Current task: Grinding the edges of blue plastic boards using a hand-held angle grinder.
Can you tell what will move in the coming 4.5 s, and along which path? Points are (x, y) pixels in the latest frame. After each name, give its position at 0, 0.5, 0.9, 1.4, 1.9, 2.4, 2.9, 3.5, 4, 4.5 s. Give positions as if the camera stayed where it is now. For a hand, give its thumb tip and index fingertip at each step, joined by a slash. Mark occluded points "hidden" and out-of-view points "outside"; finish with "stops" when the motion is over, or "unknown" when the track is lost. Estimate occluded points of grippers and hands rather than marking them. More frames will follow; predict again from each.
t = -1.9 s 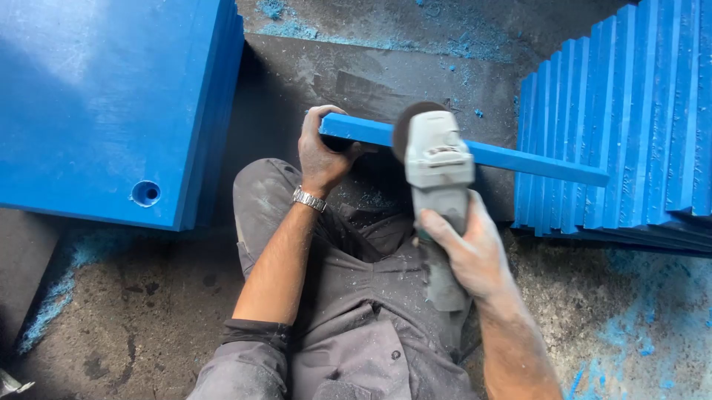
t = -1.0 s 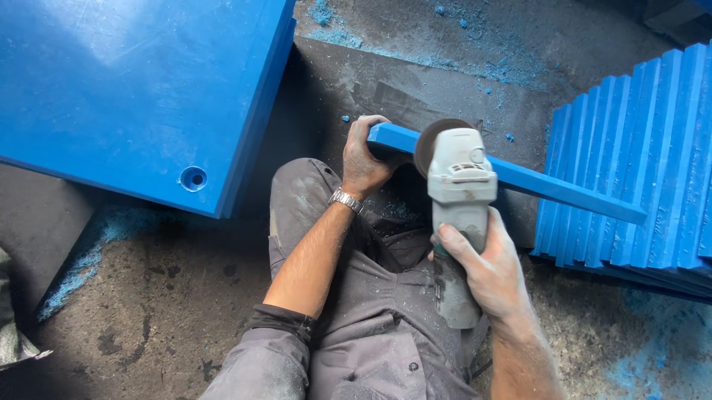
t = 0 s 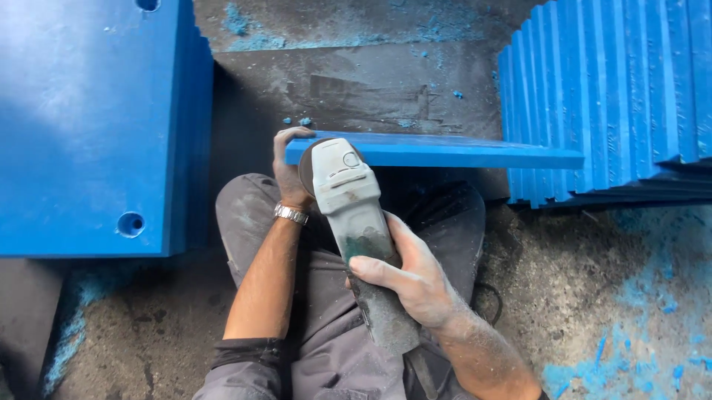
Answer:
blue plastic board: (432, 152) (421, 158) (419, 163) (441, 159) (431, 134) (468, 104) (502, 97) (452, 129) (441, 140) (443, 140)
grey angle grinder: (358, 231) (592, 243) (558, 246) (611, 290) (551, 302) (546, 313) (570, 322) (632, 273) (634, 262) (634, 263)
left hand: (335, 157)/(305, 132) (349, 161)/(311, 135) (343, 164)/(306, 141) (365, 143)/(321, 128) (549, 153)/(558, 133) (580, 91)/(586, 41) (428, 78)/(425, 37) (391, 134)/(370, 103) (385, 149)/(362, 130) (391, 145)/(368, 121)
right hand: (359, 259)/(357, 221) (598, 249)/(575, 234) (567, 262)/(549, 236) (616, 295)/(597, 277) (556, 304)/(539, 294) (550, 318)/(533, 309) (571, 335)/(556, 311) (624, 302)/(608, 263) (628, 288)/(616, 249) (627, 291)/(614, 251)

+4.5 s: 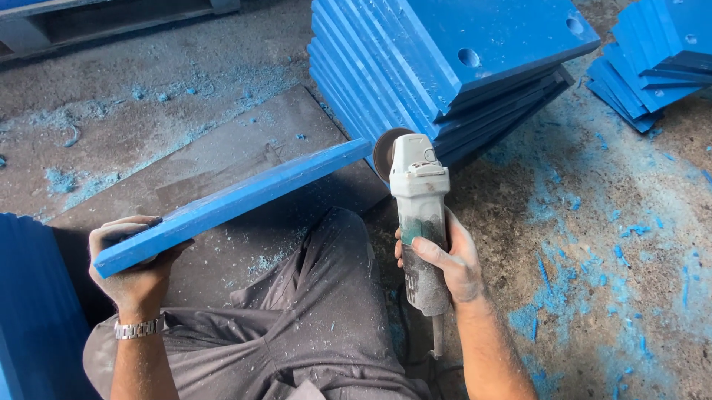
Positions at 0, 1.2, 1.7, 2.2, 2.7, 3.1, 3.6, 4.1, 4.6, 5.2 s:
blue plastic board: (239, 201) (235, 205) (242, 200) (253, 200) (258, 200) (256, 202) (245, 203) (244, 181) (200, 181) (223, 111)
grey angle grinder: (421, 213) (288, 254) (390, 215) (333, 242) (219, 299) (243, 320) (345, 249) (485, 242) (436, 277) (455, 278)
left hand: (189, 235)/(144, 233) (194, 240)/(142, 230) (194, 243)/(141, 234) (185, 240)/(151, 230) (190, 244)/(153, 234) (198, 245)/(160, 234) (194, 239)/(153, 232) (188, 211)/(108, 215) (328, 117)/(325, 97) (198, 68)/(170, 56)
right hand: (417, 244)/(412, 209) (290, 303)/(295, 243) (388, 242)/(383, 214) (331, 277)/(332, 235) (224, 351)/(226, 284) (243, 364)/(249, 305) (345, 270)/(338, 245) (490, 259)/(470, 237) (439, 283)/(427, 272) (457, 288)/(444, 279)

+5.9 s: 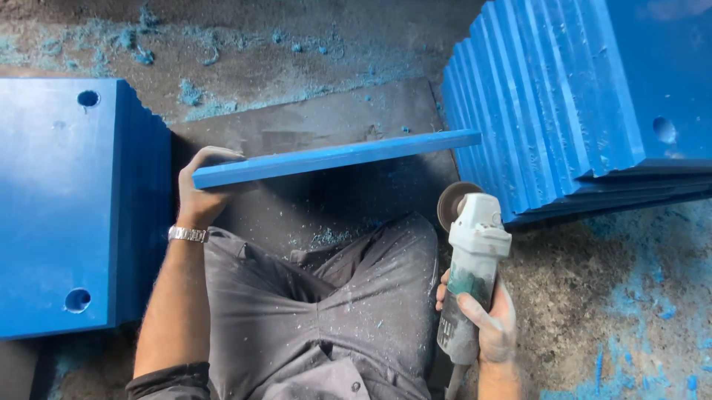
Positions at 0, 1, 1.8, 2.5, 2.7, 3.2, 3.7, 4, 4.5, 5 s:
blue plastic board: (337, 158) (329, 170) (332, 172) (342, 173) (340, 171) (330, 171) (335, 167) (329, 173) (332, 166) (343, 153)
grey angle grinder: (472, 270) (244, 270) (388, 253) (517, 233) (497, 228) (374, 232) (326, 243) (295, 243) (403, 229) (497, 298)
left hand: (250, 181)/(233, 160) (247, 198)/(239, 187) (250, 208)/(235, 191) (252, 200)/(236, 188) (252, 201)/(236, 186) (250, 202)/(232, 184) (241, 196)/(232, 186) (249, 195)/(237, 183) (244, 191)/(234, 179) (321, 159)/(322, 130)
right hand: (463, 297)/(461, 265) (234, 313)/(254, 247) (376, 290)/(385, 246) (503, 250)/(507, 227) (481, 250)/(490, 224) (366, 272)/(381, 221) (316, 284)/(325, 243) (286, 284)/(299, 234) (389, 255)/(398, 225) (486, 311)/(491, 291)

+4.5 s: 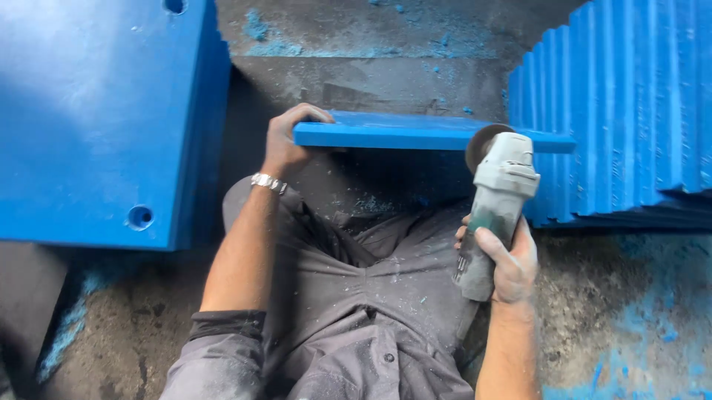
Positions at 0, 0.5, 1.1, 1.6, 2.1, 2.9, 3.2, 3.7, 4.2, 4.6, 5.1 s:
blue plastic board: (428, 132) (446, 121) (410, 92) (489, 81) (423, 127) (419, 130) stops
grey angle grinder: (497, 209) (547, 293) (526, 311) (532, 305) (586, 262) (606, 224) (589, 222) (593, 223) (549, 215) (538, 214) (547, 220)
left hand: (331, 140)/(326, 125) (421, 123)/(436, 92) (547, 104)/(558, 79) (418, 50)/(414, 7) (358, 132)/(322, 100) (353, 139)/(318, 112) (352, 137)/(317, 113) (353, 138)/(318, 113) (357, 142)/(320, 113) (357, 142)/(321, 111) (352, 139)/(316, 107)
right hand: (480, 232)/(488, 205) (536, 303)/(538, 286) (519, 321)/(515, 308) (524, 321)/(517, 299) (577, 293)/(569, 252) (591, 248)/(590, 217) (571, 249)/(576, 216) (579, 244)/(578, 216) (536, 244)/(540, 210) (521, 240)/(527, 210) (527, 243)/(537, 213)

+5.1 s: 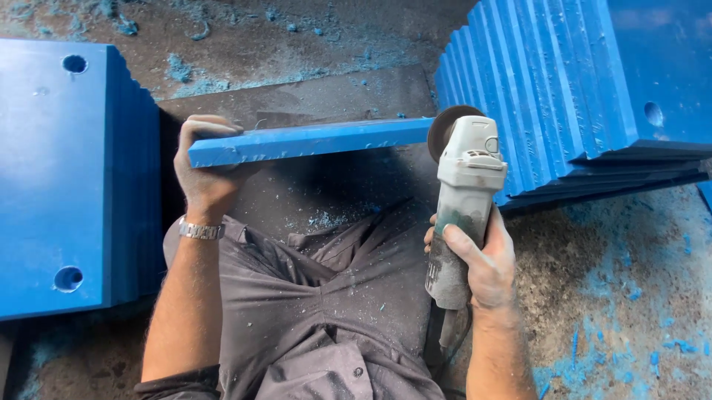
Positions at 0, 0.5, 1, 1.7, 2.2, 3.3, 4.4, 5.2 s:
blue plastic board: (334, 139) (330, 139) (338, 141) (335, 146) (331, 147) (332, 147) (338, 149) (338, 113)
grey angle grinder: (464, 203) (392, 216) (260, 232) (237, 239) (186, 245) (173, 269) (445, 242) (513, 313)
left hand: (272, 159)/(226, 134) (268, 160)/(226, 134) (260, 160)/(227, 138) (261, 163)/(226, 142) (256, 159)/(224, 141) (262, 162)/(231, 143) (280, 168)/(246, 144) (370, 119)/(378, 84)
right hand: (448, 229)/(457, 198) (395, 240)/(408, 202) (306, 256)/(323, 193) (290, 268)/(306, 216) (261, 271)/(279, 207) (261, 286)/(270, 234) (429, 261)/(418, 223) (491, 317)/(479, 306)

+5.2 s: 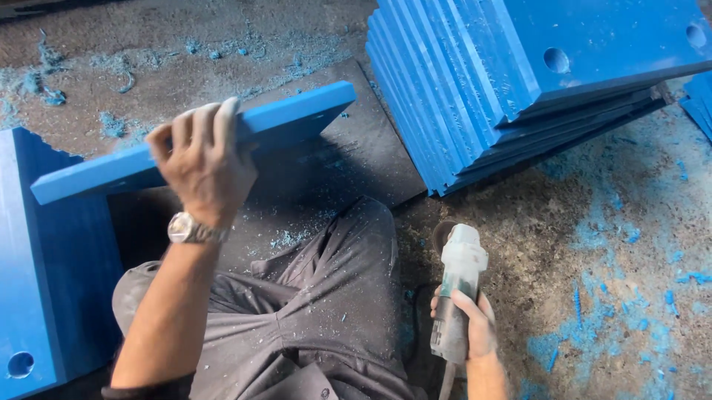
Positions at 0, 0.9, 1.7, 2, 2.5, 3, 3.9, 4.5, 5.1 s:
blue plastic board: (206, 144) (288, 112) (240, 154) (252, 166) (286, 130) hidden hidden (256, 225) (36, 348)
grey angle grinder: (458, 287) (453, 278) (405, 255) (454, 281) (504, 274) (496, 264) (483, 267) (483, 267) hidden
left hand: (250, 138)/(231, 105) (196, 111)/(160, 75) (151, 187)/(103, 173) (262, 156)/(238, 129) (284, 108)/(273, 101) unknown
right hand: (455, 293)/(446, 284) (448, 296)/(440, 276) (404, 279)/(396, 253) (455, 303)/(444, 277) (478, 293)/(515, 276) (474, 285)/(500, 266) (360, 200)/(351, 189) (346, 226)/(340, 205) (173, 252)/(167, 245)

